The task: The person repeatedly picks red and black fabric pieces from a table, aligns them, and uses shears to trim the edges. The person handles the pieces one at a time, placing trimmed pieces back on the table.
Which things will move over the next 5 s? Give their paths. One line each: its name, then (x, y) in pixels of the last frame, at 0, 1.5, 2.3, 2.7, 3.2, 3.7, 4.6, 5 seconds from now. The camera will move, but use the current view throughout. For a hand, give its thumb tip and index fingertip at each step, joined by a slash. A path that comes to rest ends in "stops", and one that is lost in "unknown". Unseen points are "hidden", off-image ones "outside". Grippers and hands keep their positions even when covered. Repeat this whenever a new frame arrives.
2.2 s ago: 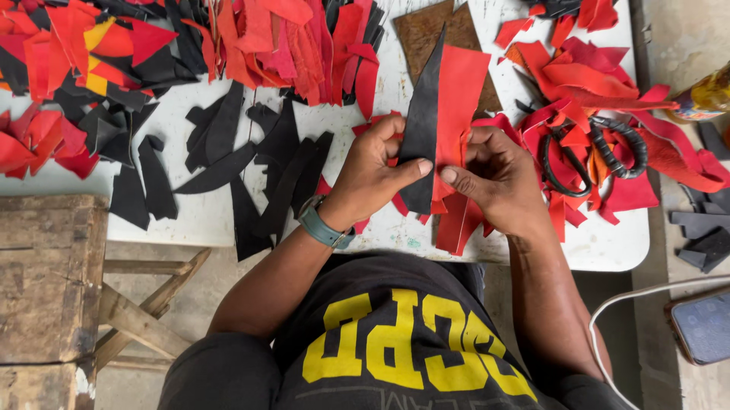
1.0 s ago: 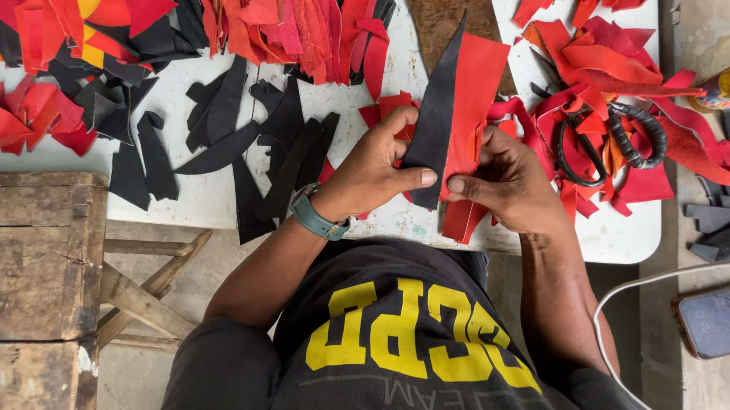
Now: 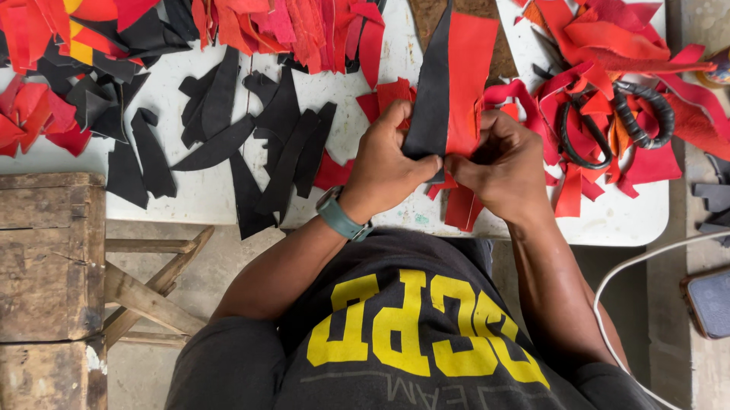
large red and black fabric pair: (449, 91) (456, 120) (377, 32) (400, 26) outside outside outside (465, 27)
black-handled shears: (600, 105) (600, 105) (643, 107) outside (529, 94) (529, 94) (580, 121) (642, 119)
left hand: (439, 159)/(432, 114) (444, 117)/(449, 113) (416, 59)/(414, 37) (413, 46)/(420, 25) outside (519, 6)/outside outside (442, 26)/(442, 9)
right hand: (448, 160)/(456, 130) (470, 122)/(465, 117) (637, 144)/(652, 73) (716, 136)/(683, 82) (488, 125)/(501, 90) (490, 121)/(501, 87) (541, 142)/(544, 106) (611, 148)/(603, 112)

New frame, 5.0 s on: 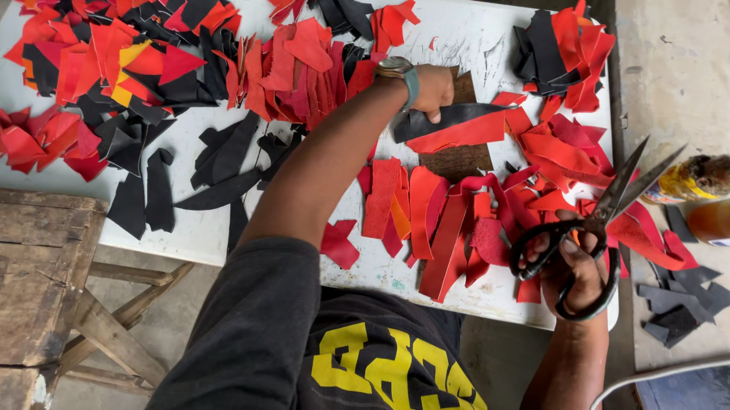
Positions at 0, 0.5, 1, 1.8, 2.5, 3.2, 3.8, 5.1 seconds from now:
large red and black fabric pair: (454, 126) (445, 130) (442, 134) (442, 134) (454, 77) (478, 125) (487, 104) hidden
black-handled shears: (593, 228) (598, 231) (594, 229) (589, 228) (497, 227) (534, 236) (584, 218) (544, 214)
left hand: (435, 123)/(436, 109) (431, 120)/(428, 110) (428, 123)/(433, 110) (421, 127)/(418, 106) (458, 109)/(448, 75) (488, 154)/(486, 128) (479, 137)/(480, 114) unknown
right hand: (568, 248)/(562, 216) (572, 258)/(562, 228) (568, 257)/(558, 227) (564, 254)/(557, 227) (449, 242)/(452, 212) (475, 223)/(484, 203) (540, 220)/(581, 198) (544, 244)/(567, 228)

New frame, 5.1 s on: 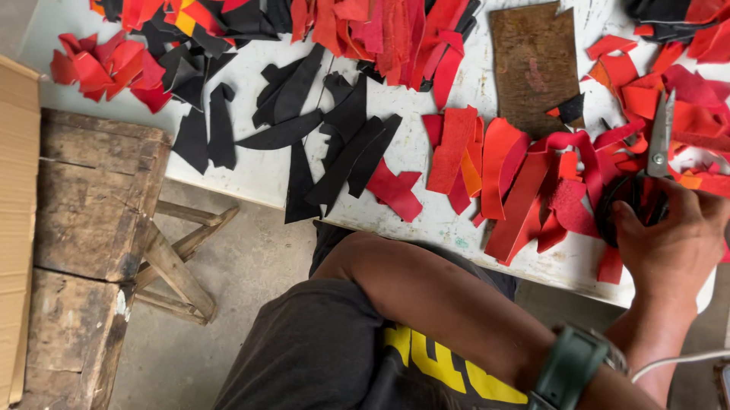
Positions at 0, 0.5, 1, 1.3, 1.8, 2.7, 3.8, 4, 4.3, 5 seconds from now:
short red fabric strip: (453, 149) (453, 149) (453, 149) (454, 135) (521, 104) (451, 123) (469, 114) (467, 115) (468, 115) (478, 136)
curved black fabric strip: (281, 132) (281, 132) (281, 132) (281, 132) (281, 132) (294, 128) (429, 110) (428, 114) (431, 116) (443, 140)
right hand: (627, 215)/(662, 199) (598, 209)/(625, 192) (434, 181)/(451, 158) (439, 184)/(460, 130) (518, 128)/(514, 120) (475, 133)/(452, 118) (470, 136)/(470, 112) (467, 136)/(469, 111) (469, 136)/(471, 111) (472, 146)/(477, 130)

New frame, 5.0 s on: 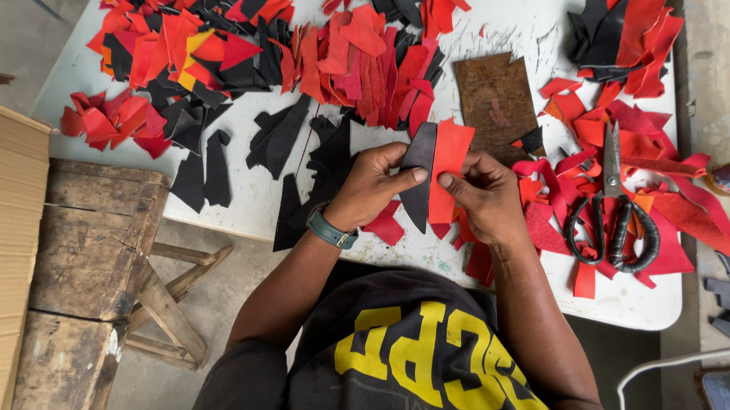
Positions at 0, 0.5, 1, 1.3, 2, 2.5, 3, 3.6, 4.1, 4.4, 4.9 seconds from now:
short red fabric strip: (448, 169) (450, 174) (462, 192) (455, 188) (451, 191) (490, 113) (491, 117) (489, 118) (537, 101) (498, 149) (499, 202)
curved black fabric strip: (417, 173) (420, 177) (431, 199) (424, 194) (420, 194) (477, 99) (481, 102) (480, 102) (509, 91) (477, 124) (472, 193)
left hand: (424, 176)/(425, 170) (429, 179)/(430, 158) (443, 180)/(446, 160) (439, 166)/(448, 145) (436, 155)/(441, 138) (498, 88)/(507, 79) (499, 99)/(504, 86) (498, 101)/(503, 88) (519, 76)/(535, 56) (500, 101)/(500, 101) (496, 154)/(506, 135)
right hand: (444, 178)/(447, 163) (442, 182)/(450, 174) (449, 182)/(454, 166) (455, 173)/(463, 153) (460, 161)/(464, 152) (486, 188)/(498, 164) (485, 197)/(493, 174) (482, 199)/(489, 177) (547, 167)/(571, 152) (530, 181)/(538, 178) (511, 168)/(532, 139)

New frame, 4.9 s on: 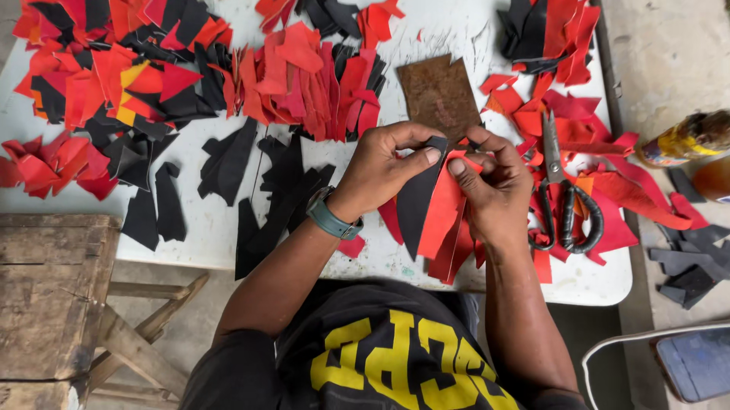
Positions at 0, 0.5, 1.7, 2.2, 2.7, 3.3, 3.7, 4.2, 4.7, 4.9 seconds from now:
short red fabric strip: (446, 203) (443, 198) (442, 197) (445, 201) (444, 199) (450, 190) (453, 195) (441, 184) (461, 167) (458, 164)
curved black fabric strip: (417, 197) (414, 201) (412, 202) (413, 204) (414, 203) (412, 188) (410, 190) (411, 183) (428, 159) (424, 158)
left hand: (436, 156)/(442, 137) (432, 164)/(438, 146) (420, 181)/(412, 143) (420, 181)/(409, 144) (423, 179)/(408, 147) (419, 185)/(426, 156) stops
right hand: (453, 167)/(470, 137) (452, 169)/(471, 140) (441, 184)/(447, 188) (443, 189)/(441, 185) (440, 188)/(438, 182) (449, 188)/(438, 180) (447, 190)/(441, 190) (433, 183)/(429, 173) (446, 189)/(437, 183) (443, 190)/(435, 178)

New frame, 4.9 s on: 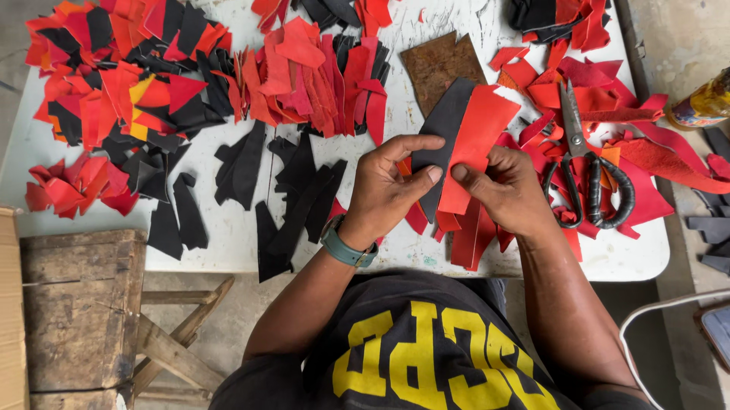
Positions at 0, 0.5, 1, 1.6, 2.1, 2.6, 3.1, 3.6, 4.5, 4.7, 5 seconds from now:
short red fabric strip: (473, 145) (467, 144) (469, 145) (460, 138) (461, 140) (454, 122) (452, 128) (459, 132) (494, 21) hidden hidden
curved black fabric strip: (438, 142) (432, 144) (432, 145) (425, 137) (425, 135) (418, 123) (417, 133) (427, 140) (443, 37) hidden hidden
left hand: (436, 170)/(438, 140) (431, 178)/(433, 139) (432, 178)/(434, 138) (425, 182)/(429, 137) (421, 189)/(431, 133) (423, 179)/(388, 122) (420, 161)/(419, 151) (435, 146)/(425, 146) (310, 88)/(303, 38) (229, 108)/(238, 87) (225, 170)/(219, 163)
right hand: (460, 173)/(451, 162) (457, 182)/(447, 178) (451, 186)/(442, 182) (449, 190)/(441, 189) (446, 193)/(441, 194) (444, 177)/(443, 167) (440, 172)/(437, 154) (447, 148)/(446, 141) (497, 61)/(513, 37) outside (504, 89)/(500, 79)

